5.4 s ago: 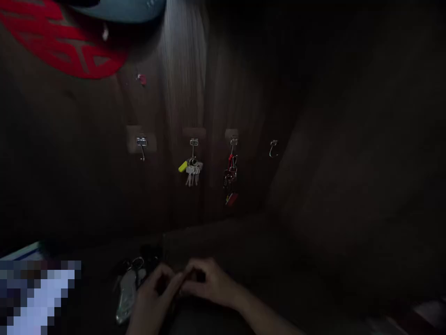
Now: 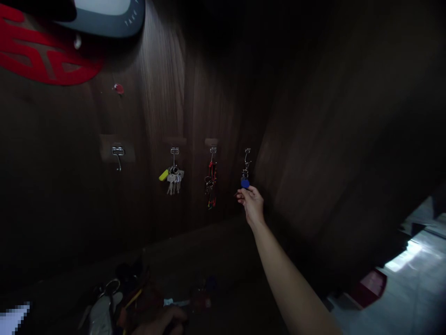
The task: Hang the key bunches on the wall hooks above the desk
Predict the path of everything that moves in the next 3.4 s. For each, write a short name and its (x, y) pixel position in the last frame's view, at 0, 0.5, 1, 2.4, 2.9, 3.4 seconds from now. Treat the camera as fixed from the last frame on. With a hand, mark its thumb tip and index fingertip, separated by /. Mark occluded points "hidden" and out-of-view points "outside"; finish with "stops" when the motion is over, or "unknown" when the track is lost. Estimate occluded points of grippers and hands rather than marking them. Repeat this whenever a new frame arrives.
key ring with red square tag: (201, 301) (201, 301) (201, 301) (201, 301) (176, 296) (175, 307)
key ring with blue fob: (210, 284) (210, 284) (210, 284) (196, 274) stops
right hand: (242, 188)/(244, 187) (220, 216)/(220, 215) (201, 250)/(201, 250) (187, 256)/(190, 257) (175, 277)/(169, 287) (191, 248)/(188, 253)

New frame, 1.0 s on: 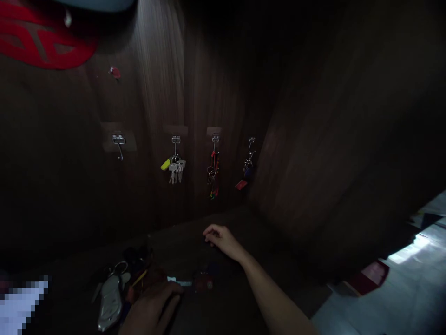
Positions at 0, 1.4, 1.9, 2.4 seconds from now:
key ring with red square tag: (203, 281) (203, 281) (179, 278) (178, 288)
key ring with blue fob: (213, 267) (198, 259) stops
silver keys on red cord: (172, 280) (172, 278) (173, 289) (166, 279)
right hand: (204, 237)/(203, 238) (190, 242)/(193, 244) (178, 261)/(173, 270) (193, 235)/(191, 240)

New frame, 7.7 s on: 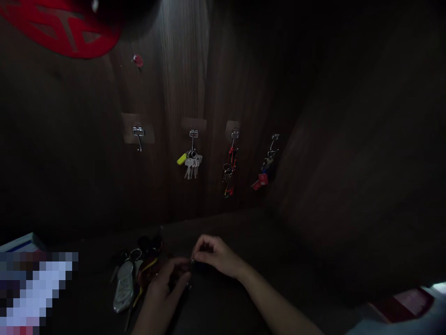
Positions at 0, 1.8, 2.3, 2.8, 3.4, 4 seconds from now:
key ring with blue fob: (199, 263) (261, 182) (276, 157) (269, 164) stops
silver keys on red cord: (172, 269) (172, 269) (172, 269) (172, 269) (169, 269) (194, 279)
key with brown strap: hidden hidden hidden hidden (157, 262) (187, 258)
right hand: (192, 257)/(195, 257) (262, 173)/(259, 178) (277, 148)/(274, 158) (263, 172)/(261, 179) (206, 226)/(208, 233) (195, 242)/(194, 248)

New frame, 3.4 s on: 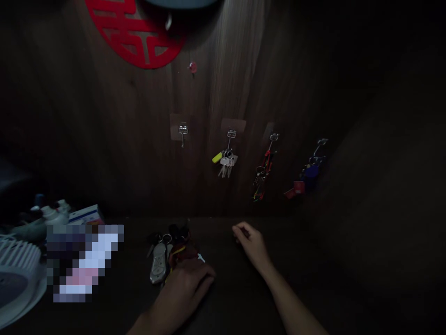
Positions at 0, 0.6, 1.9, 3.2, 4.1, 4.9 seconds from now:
keys with yellow cord and blue fob: (178, 251) hidden (204, 262) (200, 259) (204, 262) (212, 248)
silver keys on red cord: (199, 258) (223, 273) (240, 278) stops
key with brown strap: (188, 249) (215, 252) (225, 250) (239, 241) stops
left hand: (208, 276)/(214, 280) (206, 286)/(218, 266) (200, 269)/(201, 256) (199, 259)/(203, 249) (202, 249)/(203, 254) (207, 249)/(218, 254)
right hand: (234, 226)/(235, 233) (222, 239)/(221, 245) (237, 234)/(231, 232) (236, 232)/(228, 228) (211, 255)/(209, 257) (224, 235)/(218, 228)

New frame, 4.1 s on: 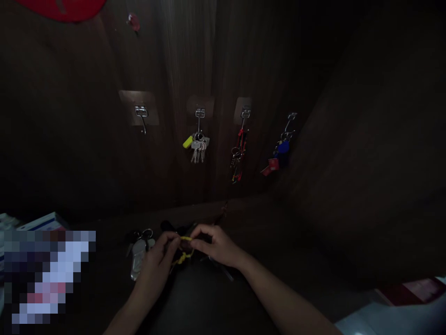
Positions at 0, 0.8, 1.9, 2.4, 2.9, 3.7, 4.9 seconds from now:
keys with yellow cord and blue fob: (185, 250) (192, 236) (251, 157) (241, 148) (242, 153) stops
silver keys on red cord: (222, 267) (222, 267) (222, 267) (222, 267) (222, 267) (222, 267) (216, 257)
left hand: (180, 239)/(183, 243) (184, 238)/(198, 240) unknown
right hand: (189, 243)/(189, 245) (201, 221)/(196, 215) (257, 145)/(261, 134) (244, 133)/(247, 123) (249, 155)/(252, 144) (232, 206)/(226, 205) (206, 241)/(201, 237)

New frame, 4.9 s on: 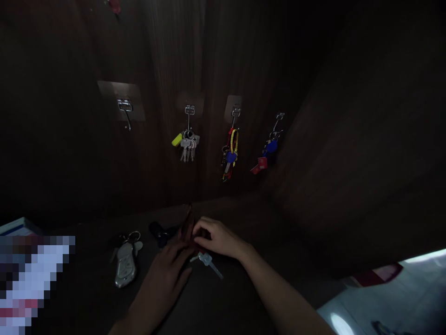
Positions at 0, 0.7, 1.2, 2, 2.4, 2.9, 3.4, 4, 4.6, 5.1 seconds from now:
silver keys on red cord: (205, 258) (198, 243) (190, 242) (190, 235) (213, 213) (228, 188) (234, 153) (230, 154) stops
left hand: (187, 266)/(197, 249) (182, 256)/(186, 237) (184, 247)/(194, 244) (186, 250)/(186, 234) (186, 248)/(188, 234) (194, 257)/(197, 249) (195, 258)/(198, 255) stops
right hand: (196, 241)/(191, 237) (192, 241)/(195, 240) (205, 213)/(206, 206) (210, 209)/(208, 201) (221, 204)/(218, 193) (235, 181)/(240, 163) (240, 134)/(253, 111) (230, 139)/(238, 120) (236, 173)/(241, 156) (210, 211)/(203, 207)

